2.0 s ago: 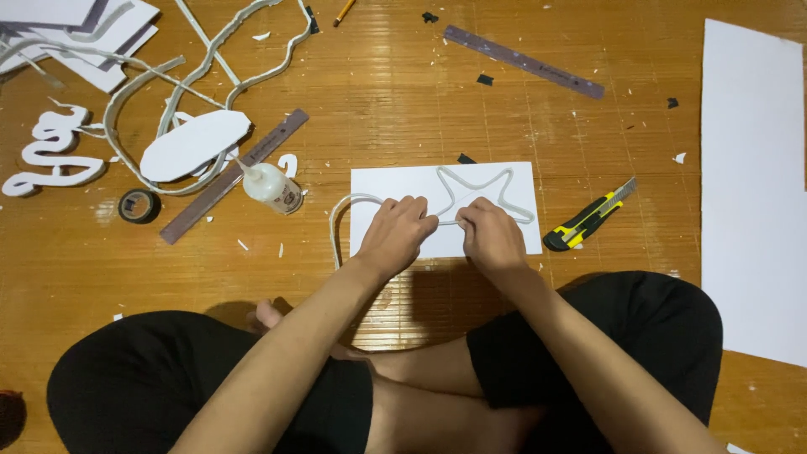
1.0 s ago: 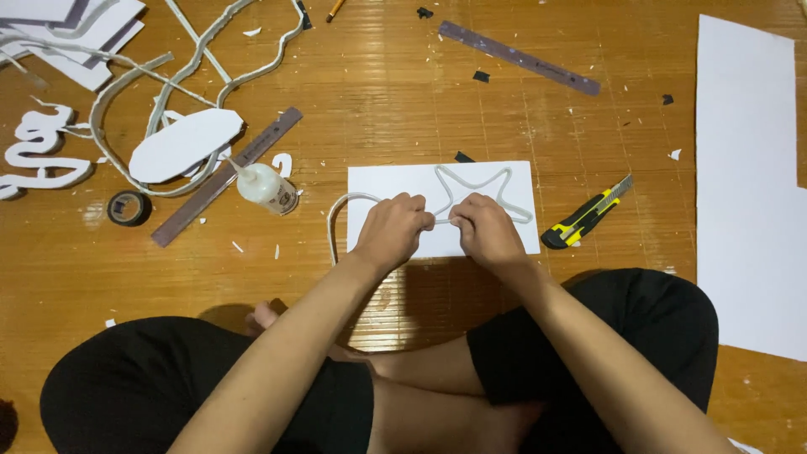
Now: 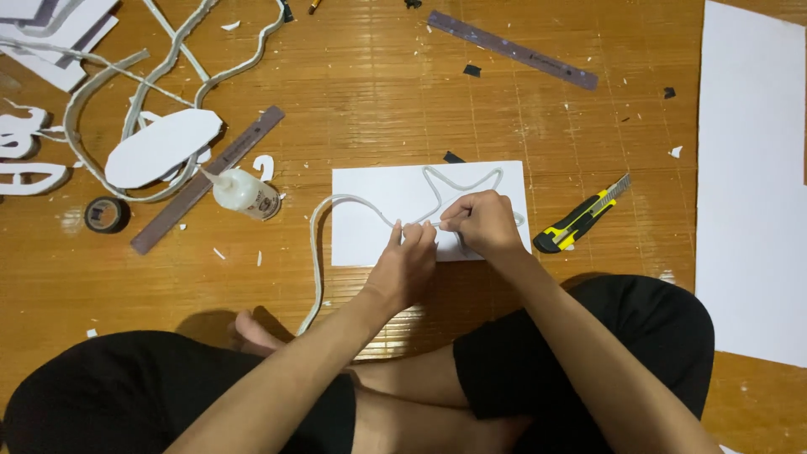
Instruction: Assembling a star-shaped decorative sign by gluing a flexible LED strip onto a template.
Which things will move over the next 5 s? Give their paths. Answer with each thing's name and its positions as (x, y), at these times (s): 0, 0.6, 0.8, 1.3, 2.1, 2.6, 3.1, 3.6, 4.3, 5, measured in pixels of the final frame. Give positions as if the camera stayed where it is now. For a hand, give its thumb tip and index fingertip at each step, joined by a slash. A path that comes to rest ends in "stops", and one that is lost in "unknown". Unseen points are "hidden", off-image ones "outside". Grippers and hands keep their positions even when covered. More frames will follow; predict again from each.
left hand: (428, 256)/(428, 228) (413, 221)/(409, 227) (411, 221)/(408, 229) (418, 224)/(422, 230) (418, 227)/(423, 226) (415, 224)/(421, 220) (409, 220)/(411, 216) (318, 250)/(300, 212) (423, 261)/(416, 218) (425, 254)/(426, 211)
right hand: (449, 228)/(443, 222) (450, 226)/(445, 221) (451, 227)/(444, 224) (444, 225)/(439, 229) (437, 229)/(466, 168) (435, 226)/(471, 171) (426, 222)/(421, 217) (444, 224)/(439, 206) (436, 218)/(458, 170) (429, 221)/(443, 164)

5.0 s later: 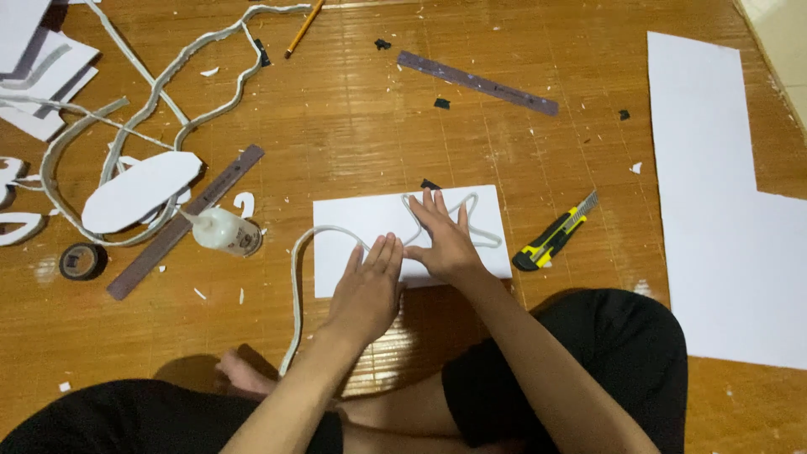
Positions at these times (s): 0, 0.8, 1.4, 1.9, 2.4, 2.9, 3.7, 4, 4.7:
star-shaped flexible LED strip: (417, 238) (418, 239) (411, 248) (408, 250) (414, 247) (411, 249) stops
left hand: (400, 287)/(398, 244) (323, 271)/(317, 217) unknown
right hand: (402, 253)/(411, 197) (406, 254)/(388, 223) (399, 263)/(379, 234) (411, 256)/(413, 225) (407, 263)/(412, 218) (408, 260)/(408, 260) (398, 264)/(408, 223) (397, 262)/(407, 220) (405, 260)/(413, 229)

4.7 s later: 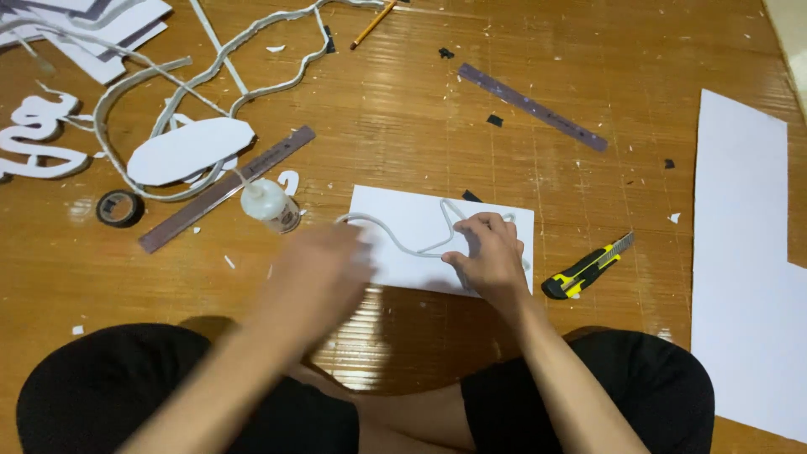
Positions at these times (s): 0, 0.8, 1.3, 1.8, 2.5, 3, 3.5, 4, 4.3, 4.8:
star-shaped flexible LED strip: (448, 245) (448, 252) (444, 247) (443, 248) (448, 242) (451, 252) (450, 250) (451, 248) (455, 252) (463, 224)
left hand: (362, 269)/(368, 238) (414, 258)/(414, 262) (424, 259)/(422, 257) (429, 261)/(423, 262) (453, 293)/(449, 245) (435, 260)/(435, 248) (439, 258)/(433, 252) (440, 261)/(435, 245) (441, 262)/(439, 248) (452, 239)/(447, 223)
right hand: (444, 258)/(455, 229) (447, 264)/(464, 227) (453, 266)/(478, 222) (452, 280)/(441, 245) (447, 297)/(445, 249) (455, 261)/(466, 228) (480, 239)/(479, 232) (490, 267)/(489, 273) (463, 294)/(464, 313) (486, 249)/(482, 263)

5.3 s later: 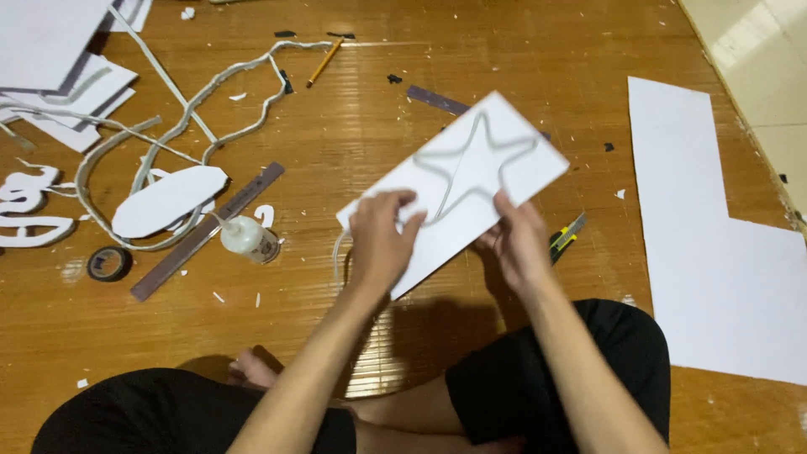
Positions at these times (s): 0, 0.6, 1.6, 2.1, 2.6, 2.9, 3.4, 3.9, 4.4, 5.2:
white rectangular foam board: (451, 192) (445, 196) (414, 224) (432, 245) (433, 245) (433, 245) (433, 245) (433, 258) (434, 249) (422, 261)
star-shaped flexible LED strip: (460, 175) (438, 182) (405, 216) (421, 239) (422, 237) (423, 235) (421, 239) (423, 255) (420, 243) (409, 264)
left hand: (425, 219)/(414, 201) (402, 195)/(393, 179) (378, 236)/(370, 243) (413, 258)/(399, 272) (440, 246)/(441, 228) (440, 236)/(443, 229) (440, 238)/(442, 233) (401, 256)/(381, 212) (405, 244)/(382, 208) (370, 306)/(353, 254)
right hand: (502, 196)/(501, 192) (478, 148)/(480, 140) (462, 232)/(454, 222) (465, 241)/(455, 240) (462, 236)/(457, 243) (452, 244)/(447, 237) (446, 241)/(443, 241) (445, 249)/(442, 249) (404, 266)/(419, 224) (415, 300)/(410, 243)

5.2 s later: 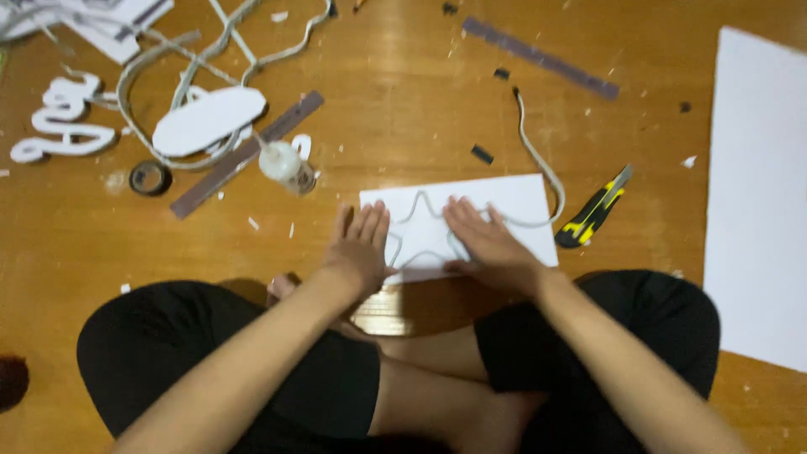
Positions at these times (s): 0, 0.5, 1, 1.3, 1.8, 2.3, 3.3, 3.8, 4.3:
white rectangular foam board: (458, 228) (452, 237) (454, 241) (452, 250) (455, 258) (459, 254) stops
star-shaped flexible LED strip: (443, 231) (440, 240) (438, 242) (438, 245) (443, 247) (444, 248) (454, 245) (451, 238) (447, 235)
left hand: (399, 270)/(385, 215) (393, 275)/(390, 223) (377, 277)/(379, 219) (361, 248)/(362, 232) (360, 249)/(368, 240) (402, 239)/(400, 223) (474, 245)/(465, 239) (461, 230)/(459, 231) (457, 226)/(455, 228)
right hand: (447, 268)/(447, 208) (471, 287)/(459, 224) (472, 277)/(468, 213) (545, 243)/(537, 227) (504, 250)/(498, 232) (499, 239)/(492, 234) (492, 232)/(478, 238) (491, 235)/(484, 228) (492, 226)/(485, 224)

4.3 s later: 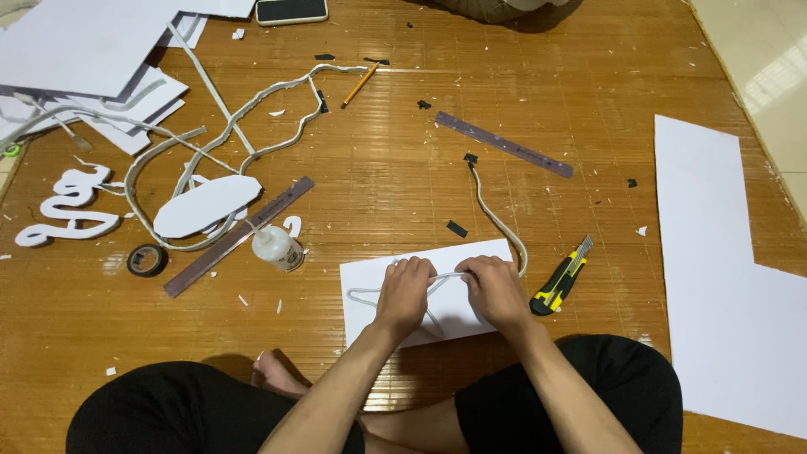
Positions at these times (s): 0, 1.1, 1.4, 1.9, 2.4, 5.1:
right hand: (463, 276)/(458, 274) (471, 280)/(455, 272) (470, 282)/(456, 273) (464, 280)/(465, 283) (461, 279)/(463, 279) (400, 313)/(410, 267)

